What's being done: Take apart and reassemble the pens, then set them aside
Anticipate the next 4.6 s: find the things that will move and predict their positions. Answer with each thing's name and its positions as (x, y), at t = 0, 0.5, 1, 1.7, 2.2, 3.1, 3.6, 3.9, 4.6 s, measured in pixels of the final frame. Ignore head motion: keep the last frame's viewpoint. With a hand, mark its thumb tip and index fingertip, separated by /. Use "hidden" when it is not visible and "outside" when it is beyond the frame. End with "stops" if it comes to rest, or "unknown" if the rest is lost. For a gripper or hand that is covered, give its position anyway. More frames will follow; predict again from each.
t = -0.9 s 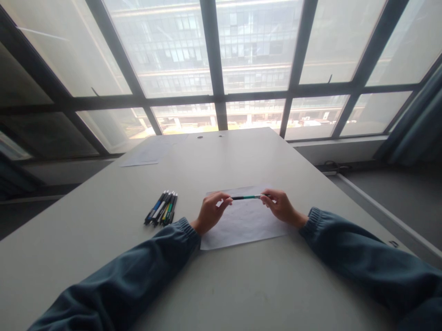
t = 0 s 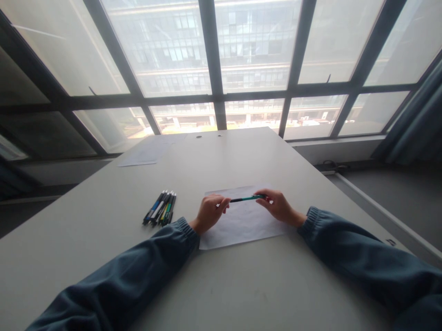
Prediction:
green pen with black grip: (247, 199) (249, 196) (249, 195) (249, 199) (251, 197) (258, 191) (264, 188) (270, 182) (263, 188)
left hand: (230, 199)/(226, 213) (232, 199)/(231, 189) (233, 199)/(231, 198) (231, 199)/(228, 209) (234, 201)/(234, 199) (229, 196)/(231, 196) (228, 195)/(230, 195) (227, 195)/(230, 195) (232, 203)/(234, 204)
right hand: (256, 200)/(254, 197) (258, 196)/(257, 195) (258, 196)/(257, 195) (259, 201)/(258, 201) (260, 199)/(259, 198) (266, 193)/(265, 190) (271, 188)/(271, 186) (276, 182)/(276, 182) (267, 189)/(267, 188)

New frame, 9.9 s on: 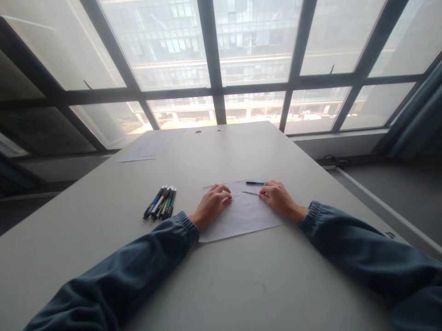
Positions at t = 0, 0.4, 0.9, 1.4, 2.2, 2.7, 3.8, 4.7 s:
thin ink refill: (252, 193) (252, 192) (248, 192) (247, 194) (245, 199) (246, 193) (246, 193) (245, 198)
left hand: (230, 199)/(232, 201) (231, 198)/(232, 201) (232, 195)/(233, 196) (233, 196)/(233, 197) (236, 201)/(237, 200) (228, 193)/(230, 186) (229, 194)/(232, 192) (236, 200)/(239, 199)
right hand: (260, 195)/(260, 197) (260, 192)/(261, 195) (258, 192)/(259, 196) (258, 193)/(259, 197) (253, 200)/(253, 202) (256, 195)/(256, 199) (256, 195)/(257, 198) (255, 198)/(255, 202)

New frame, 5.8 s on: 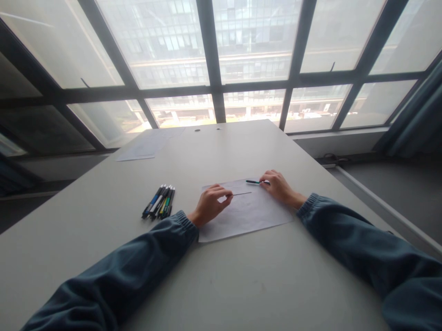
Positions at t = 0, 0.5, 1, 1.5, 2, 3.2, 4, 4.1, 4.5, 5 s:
green pen with black grip: (260, 183) (265, 180) (258, 186) (252, 191) stops
thin ink refill: (241, 194) (235, 183) (238, 190) hidden hidden hidden hidden hidden hidden hidden
right hand: (261, 183)/(260, 184) (265, 180)/(264, 181) (260, 187)/(258, 188) (254, 192)/(253, 194) stops

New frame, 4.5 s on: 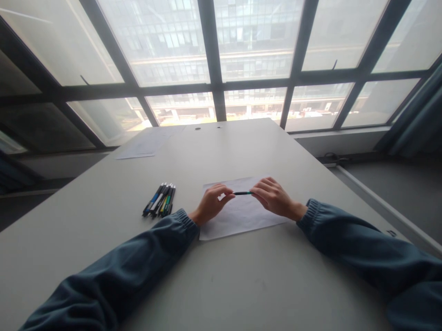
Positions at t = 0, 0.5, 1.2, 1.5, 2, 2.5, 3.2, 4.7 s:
green pen with black grip: (249, 192) (249, 192) (249, 193) (249, 193) (249, 194) (249, 195) (250, 195) (241, 185)
left hand: (235, 195)/(233, 196) (230, 190)/(230, 199) (236, 196)/(234, 196) (237, 198)/(234, 191) (234, 193)/(231, 202) (236, 199)/(234, 198) (235, 197)/(235, 198) (222, 184)/(223, 183)

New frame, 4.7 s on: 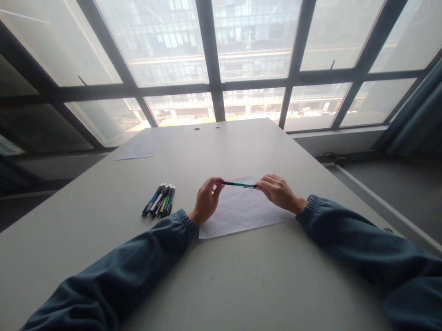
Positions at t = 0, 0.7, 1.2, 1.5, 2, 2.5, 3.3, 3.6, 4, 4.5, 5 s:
green pen with black grip: (240, 185) (279, 154) (287, 155) (287, 155) (283, 155) stops
blue pen: (155, 199) (155, 199) (155, 199) (155, 199) (155, 199) (155, 199) (155, 199) (151, 200) (152, 192) (220, 189) (232, 185)
left hand: (222, 184)/(222, 183) (224, 186)/(226, 184) (225, 187)/(228, 186) (225, 187)/(228, 187) (233, 199)/(235, 199) (207, 193)/(206, 193) (166, 191)/(160, 195) (165, 191)/(159, 195) (166, 179)/(162, 183) (220, 184)/(215, 187) (224, 184)/(223, 184)
right hand: (258, 188)/(256, 189) (288, 161)/(288, 163) (291, 162)/(293, 162) (290, 163)/(292, 162) (293, 158)/(294, 161) (275, 160)/(275, 164) (261, 175)/(261, 179) (262, 175)/(262, 180) (262, 174)/(261, 179) (248, 191)/(243, 188) (251, 191)/(247, 191)

